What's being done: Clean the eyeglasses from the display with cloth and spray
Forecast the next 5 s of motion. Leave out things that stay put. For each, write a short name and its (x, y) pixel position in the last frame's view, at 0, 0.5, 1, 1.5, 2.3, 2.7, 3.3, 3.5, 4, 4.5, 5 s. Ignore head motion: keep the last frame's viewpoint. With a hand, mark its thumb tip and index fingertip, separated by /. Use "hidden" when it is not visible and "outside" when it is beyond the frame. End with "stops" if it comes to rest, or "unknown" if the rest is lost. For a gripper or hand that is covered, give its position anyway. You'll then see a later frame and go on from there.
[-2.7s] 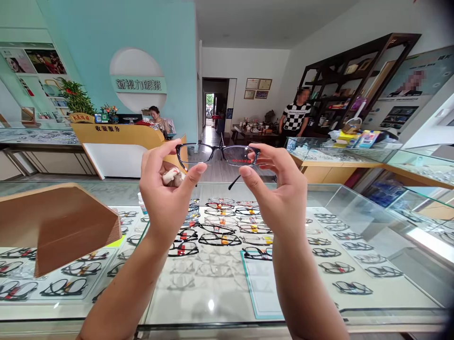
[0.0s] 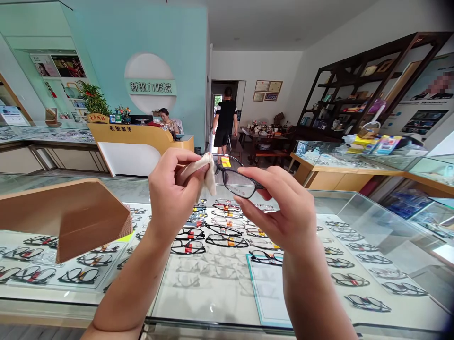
dark-framed eyeglasses with yellow tag: (227, 176) (222, 175) (243, 167) (239, 165) (237, 157) (237, 156) (229, 155) (229, 156) (229, 157) (230, 156) (234, 156)
beige cleaning cloth: (202, 171) (196, 167) (170, 167) (177, 178) (185, 176) stops
left hand: (206, 164)/(199, 162) (197, 159)/(193, 159) (190, 171)/(191, 151) (222, 175)/(197, 154) (217, 168)/(199, 152) stops
right hand: (235, 196)/(234, 173) (229, 197)/(231, 175) (263, 189)/(270, 158) (259, 184)/(264, 156) (258, 169)/(275, 149) (261, 168)/(277, 144) (256, 167)/(264, 148) (256, 167)/(264, 148) (256, 167)/(262, 149) (258, 167)/(264, 149) (259, 167)/(269, 147)

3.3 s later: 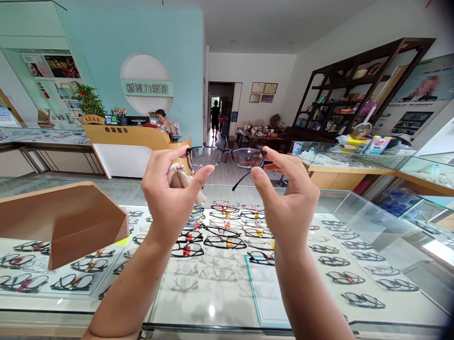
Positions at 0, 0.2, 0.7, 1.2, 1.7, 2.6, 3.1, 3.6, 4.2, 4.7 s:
dark-framed eyeglasses with yellow tag: (226, 157) (226, 158) (226, 158) (227, 158) (231, 157) (229, 157) (220, 156) (221, 158) (229, 162) (234, 165)
beige cleaning cloth: (180, 178) (180, 177) (179, 177) (180, 178) (182, 176) (186, 176) (184, 178) (185, 181) (188, 182) (193, 182)
left hand: (214, 167)/(194, 152) (214, 167)/(194, 154) (214, 167)/(194, 154) (215, 167)/(194, 154) (215, 167)/(195, 152) (217, 167)/(193, 145) (218, 168)/(182, 143) (219, 171)/(179, 146) (222, 172)/(184, 147) (227, 174)/(191, 147)
right hand: (253, 168)/(261, 149) (253, 168)/(261, 149) (253, 168)/(259, 150) (255, 168)/(261, 150) (256, 168)/(265, 148) (253, 172)/(266, 148) (247, 174)/(259, 149) (261, 168)/(260, 147) (276, 164)/(262, 154) (282, 164)/(269, 156)

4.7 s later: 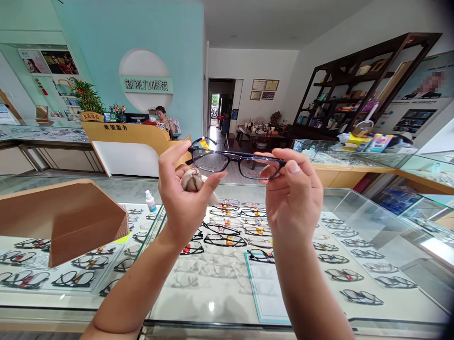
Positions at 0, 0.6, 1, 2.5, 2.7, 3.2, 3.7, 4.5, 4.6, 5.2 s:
dark-framed eyeglasses with yellow tag: (236, 162) (232, 166) (228, 175) (224, 157) (225, 167) (228, 245) (229, 252) (225, 253) stops
black eyeglasses with orange tag: (226, 241) (226, 241) (226, 241) (226, 241) (226, 241) (226, 241) (226, 241) (226, 241) (226, 241) (237, 235)
beige cleaning cloth: (193, 180) (196, 185) (201, 188) (203, 185) (198, 183) (209, 248) (213, 253) hidden hidden hidden
left hand: (228, 172)/(191, 144) (228, 178)/(192, 148) (223, 186)/(210, 154) (229, 175)/(225, 178) (223, 172)/(218, 178) (225, 239)/(220, 243) (222, 249)/(222, 252) (222, 235)/(221, 237) stops
right hand: (284, 162)/(271, 153) (271, 164)/(261, 159) (244, 175)/(239, 178) (229, 178)/(223, 176) (228, 181)/(224, 186) (248, 168)/(292, 201) (249, 169)/(293, 200) (244, 168)/(287, 198) (247, 170)/(288, 201) (249, 173)/(285, 198)

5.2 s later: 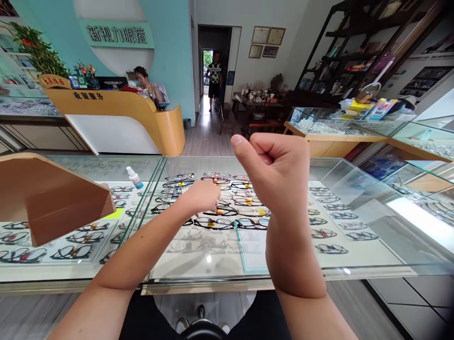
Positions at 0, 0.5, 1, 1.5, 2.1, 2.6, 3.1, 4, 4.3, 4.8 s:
black eyeglasses with orange tag: (219, 210) (194, 133) (180, 117) (189, 117) (189, 114) (193, 116) (198, 119) (181, 92) (207, 105) (201, 107)
beige cleaning cloth: hidden (165, 152) (149, 160) (157, 161) (152, 160) (147, 159) (162, 154) (146, 152) (172, 162) (159, 183)
left hand: (212, 208)/(210, 209) (199, 144)/(195, 149) (202, 143)/(191, 147) (204, 143)/(200, 146) (203, 143)/(202, 141) (197, 140)/(193, 146) (206, 145)/(200, 152) (187, 124)/(186, 128) (209, 141)/(205, 142) (199, 139)/(205, 148)
right hand: (233, 138)/(275, 167) (224, 142)/(252, 168) (201, 150)/(210, 161) (205, 148)/(209, 156) (206, 147)/(205, 152) (253, 126)/(248, 117) (208, 142)/(241, 101) (219, 155)/(219, 131) (197, 156)/(198, 140) (192, 157)/(192, 137)

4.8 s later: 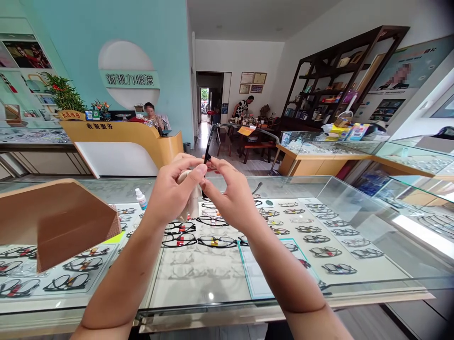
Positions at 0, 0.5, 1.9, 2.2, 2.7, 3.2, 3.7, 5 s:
black eyeglasses with orange tag: (212, 151) (224, 166) (230, 179) (228, 178) (228, 177) (226, 177) (217, 182) (210, 195)
beige cleaning cloth: (190, 194) (163, 215) (171, 231) stops
small white spray bottle: (141, 199) (141, 199) hidden (142, 195) (162, 185) (172, 197) (168, 201) (188, 204)
left hand: (205, 165)/(209, 171) (175, 186)/(178, 183) unknown
right hand: (199, 178)/(198, 163) (214, 183)/(212, 173) (222, 190)/(220, 183) (220, 191)/(218, 184) (219, 191)/(218, 184) (216, 193)/(215, 186) (210, 199)/(207, 193) (208, 199)/(199, 201)

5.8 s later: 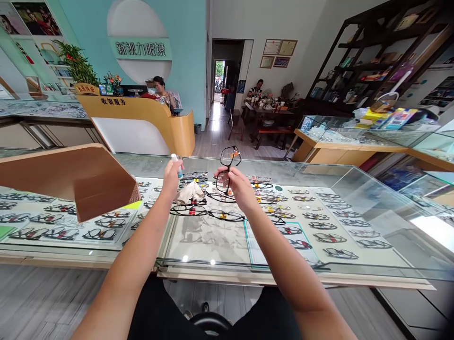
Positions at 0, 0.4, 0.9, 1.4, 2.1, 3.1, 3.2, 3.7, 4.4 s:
black eyeglasses with orange tag: (227, 170) (231, 167) (232, 166) (232, 166) (233, 165) (233, 165) (233, 165) (235, 165) (231, 167)
beige cleaning cloth: (191, 193) (191, 193) (191, 193) (199, 189) (201, 191) (218, 194) (217, 197) (221, 200) (221, 190)
small white spray bottle: (177, 167) (160, 170) (158, 171) (162, 174) stops
left hand: (180, 160)/(181, 166) (167, 168)/(163, 167) (163, 172)/(153, 164) (199, 185)/(189, 181) (193, 183)/(196, 185) (217, 199)/(218, 198) (217, 195)/(216, 196) (220, 183)/(214, 185) (215, 175)/(210, 176)
right hand: (227, 172)/(218, 171) (231, 168)/(223, 167) (232, 168)/(224, 166) (233, 168)/(224, 167) (232, 168)/(224, 167) (233, 169)/(224, 167) (233, 168)/(224, 167) (233, 168)/(225, 165) (231, 171)/(222, 169)

